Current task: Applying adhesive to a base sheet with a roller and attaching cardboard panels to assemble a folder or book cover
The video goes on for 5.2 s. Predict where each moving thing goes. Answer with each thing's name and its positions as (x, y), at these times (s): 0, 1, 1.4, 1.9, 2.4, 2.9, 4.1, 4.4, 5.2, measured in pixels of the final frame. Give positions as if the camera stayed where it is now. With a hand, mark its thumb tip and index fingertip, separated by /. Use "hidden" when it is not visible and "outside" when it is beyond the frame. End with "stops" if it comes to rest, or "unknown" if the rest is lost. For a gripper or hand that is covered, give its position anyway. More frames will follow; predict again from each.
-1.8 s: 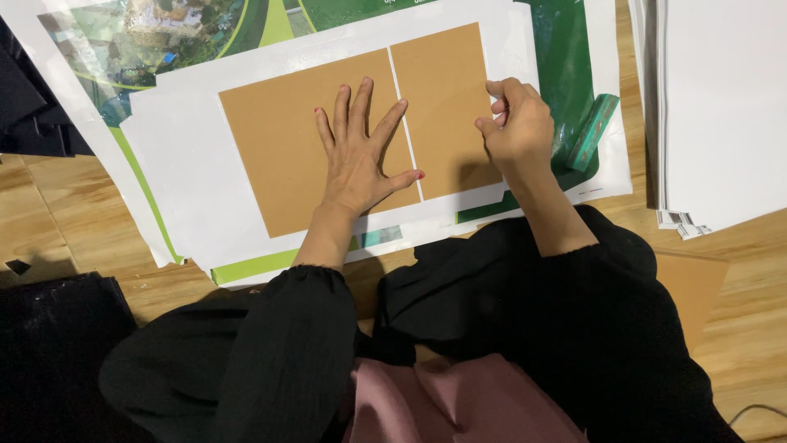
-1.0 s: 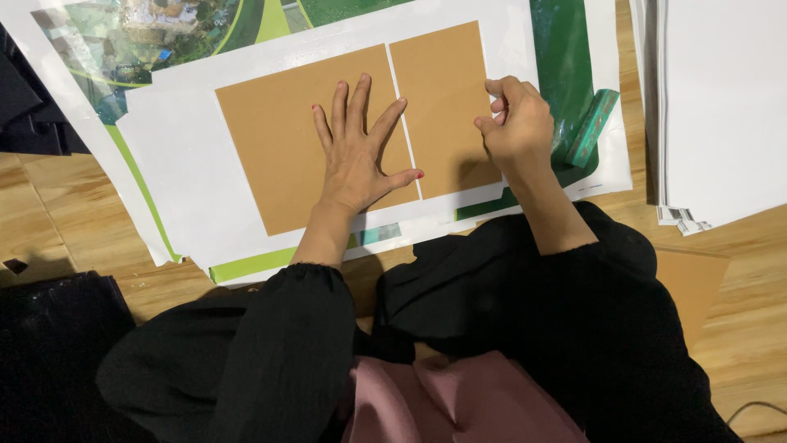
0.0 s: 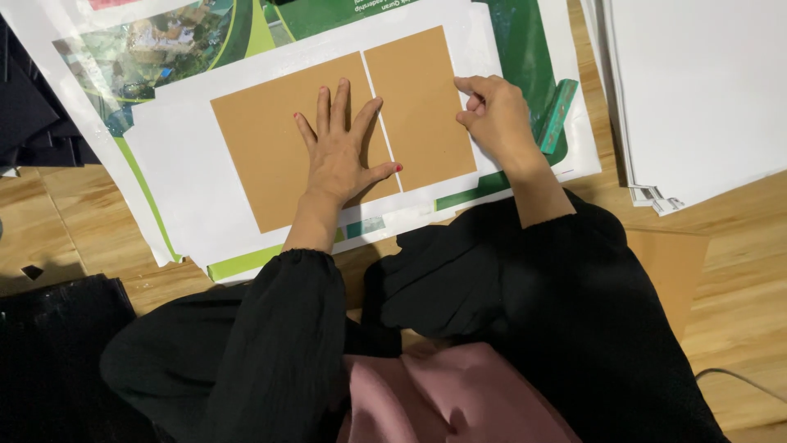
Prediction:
large brown cardboard panel: (307, 143) (307, 143) (311, 145) (311, 146) (312, 145) (312, 145) (315, 158) (317, 156) (317, 144)
left hand: (400, 169)/(380, 102) (376, 169)/(344, 69) (372, 168)/(345, 59) (373, 168)/(346, 60) (374, 169)/(346, 60) (373, 169)/(346, 61) (282, 254)/(236, 164) (279, 246)/(234, 169) (278, 237)/(237, 171)
right hand: (464, 116)/(456, 83) (417, 144)/(399, 95) (404, 166)/(387, 110) (403, 165)/(386, 109) (404, 165)/(387, 109) (405, 164)/(387, 109) (399, 178)/(388, 110) (394, 218)/(381, 151) (398, 199)/(386, 145)

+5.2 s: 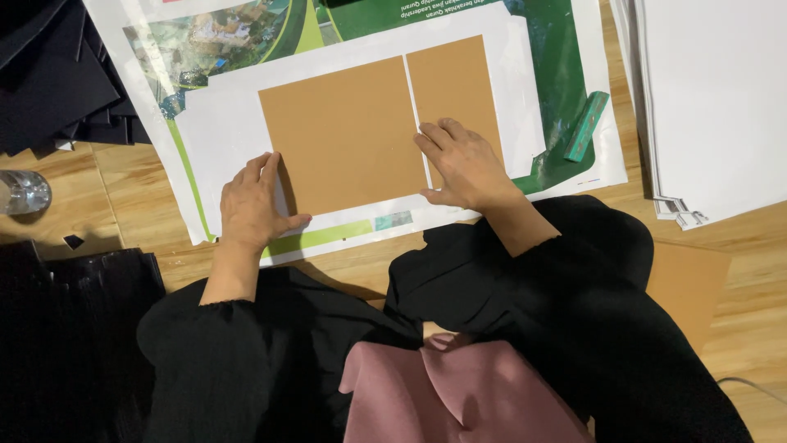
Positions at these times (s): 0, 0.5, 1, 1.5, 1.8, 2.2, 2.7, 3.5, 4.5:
left hand: (307, 222)/(275, 156) (309, 220)/(277, 158) (305, 213)/(280, 162) (304, 211)/(281, 161) (281, 194)/(271, 155) (285, 192)/(272, 154) (285, 192)/(272, 153) (282, 190)/(272, 154) (299, 215)/(272, 149)
right hand: (426, 193)/(419, 140) (427, 191)/(419, 141) (428, 190)/(421, 142) (429, 191)/(420, 142) (437, 160)/(429, 141) (430, 172)/(424, 146) (428, 173)/(422, 147) (428, 173)/(423, 147) (435, 169)/(425, 145)

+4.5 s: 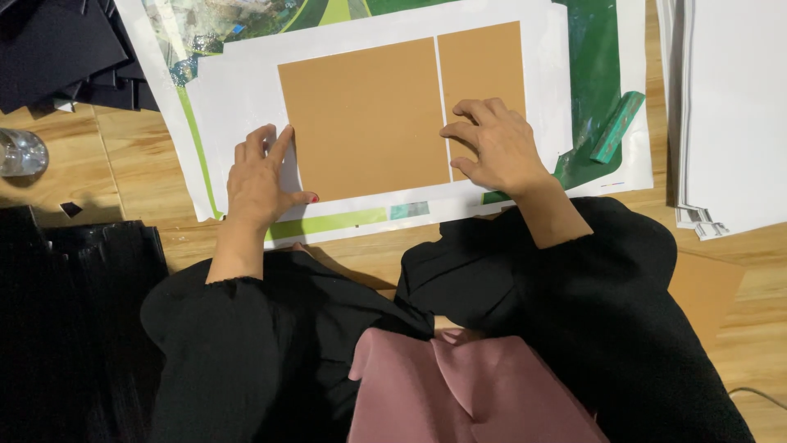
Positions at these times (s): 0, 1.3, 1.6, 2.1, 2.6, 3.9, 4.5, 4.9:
left hand: (312, 200)/(289, 129) (326, 211)/(288, 131) (325, 212)/(289, 130) (325, 212)/(289, 131) (324, 211)/(289, 132) (318, 207)/(293, 138) (320, 182)/(326, 143) (331, 185)/(322, 137)
right hand: (457, 161)/(448, 136) (451, 182)/(448, 137) (450, 181)/(448, 137) (449, 182)/(448, 136) (450, 181)/(448, 136) (451, 181)/(450, 135) (418, 144)/(406, 130) (393, 169)/(386, 162)

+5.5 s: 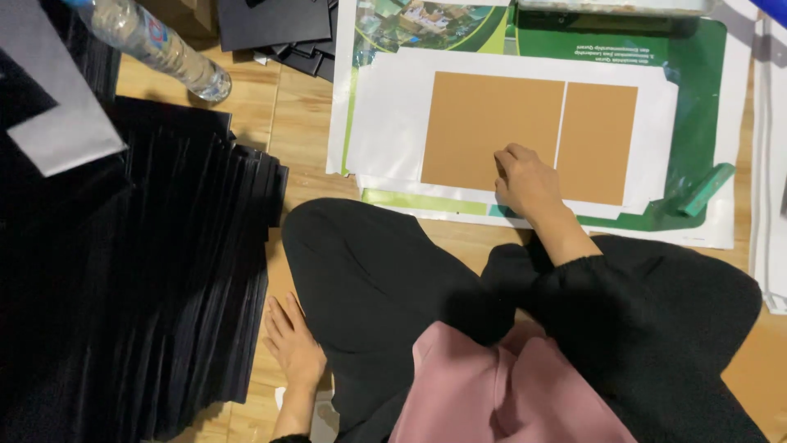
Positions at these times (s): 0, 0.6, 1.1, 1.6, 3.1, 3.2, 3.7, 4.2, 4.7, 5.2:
narrow brown cardboard panel: (279, 281) (252, 312) (392, 101) (389, 112) (387, 109) (387, 111) (390, 113) stops
left hand: (314, 340)/(286, 296) (253, 360)/(250, 330) (342, 152)/(369, 134) (357, 129)/(353, 120) (351, 119)/(349, 116) (351, 124)/(350, 121) (353, 127)/(354, 126) stops
right hand: (503, 179)/(500, 161) (506, 180)/(499, 164) (409, 116)/(413, 117) (418, 121)/(423, 114) (417, 117)/(422, 114) (417, 115)/(422, 112) (422, 114)/(422, 116) (423, 115)/(427, 112) (426, 128)/(425, 105) (422, 131)/(424, 106)

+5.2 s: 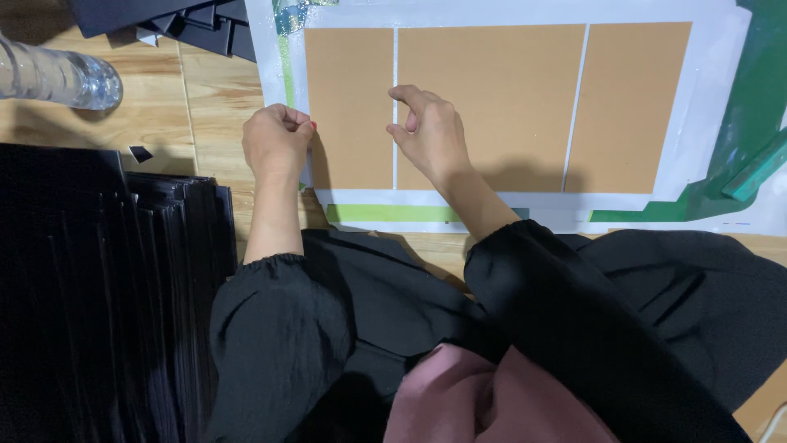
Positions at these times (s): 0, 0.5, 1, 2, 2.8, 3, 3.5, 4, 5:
left hand: (306, 127)/(309, 128) (308, 128)/(309, 129) (308, 127)/(311, 129) (308, 128)/(312, 128) (309, 126)/(311, 128) (309, 126)/(311, 127) (309, 126)/(310, 127) (309, 126)/(309, 125) (385, 160)/(383, 61)
right hand: (394, 129)/(392, 94) (395, 129)/(394, 95) (397, 130)/(393, 96) (396, 130)/(393, 97) (395, 129)/(394, 97) (395, 129)/(394, 98) (396, 129)/(394, 98) (395, 129)/(395, 98) (423, 138)/(409, 81)

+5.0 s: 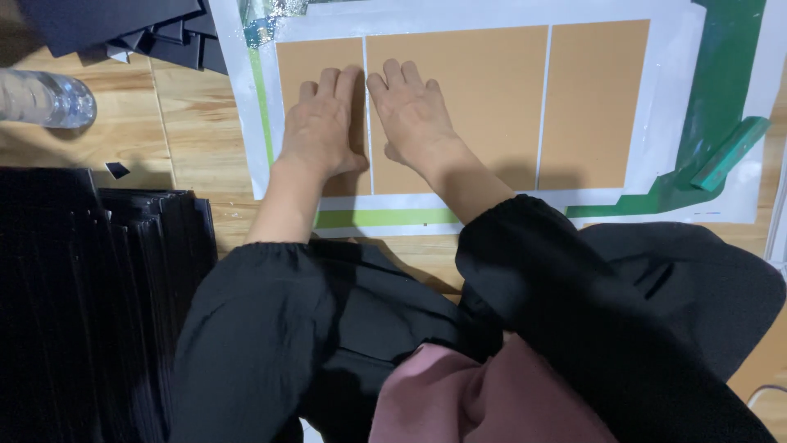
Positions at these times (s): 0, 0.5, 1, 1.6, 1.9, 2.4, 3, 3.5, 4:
left hand: (361, 166)/(353, 71) (366, 142)/(359, 74) (354, 134)/(361, 51) (434, 93)/(415, 22) (458, 107)/(434, 49) (412, 75)/(351, 28) (365, 83)/(329, 41) (289, 137)/(255, 134) (276, 158)/(263, 168)
right hand: (399, 143)/(381, 89) (381, 108)/(380, 55) (394, 106)/(440, 32) (463, 113)/(511, 57) (531, 91)/(594, 34) (556, 83)/(624, 24) (396, 160)/(423, 90) (687, 135)/(667, 129) (632, 153)/(640, 155)

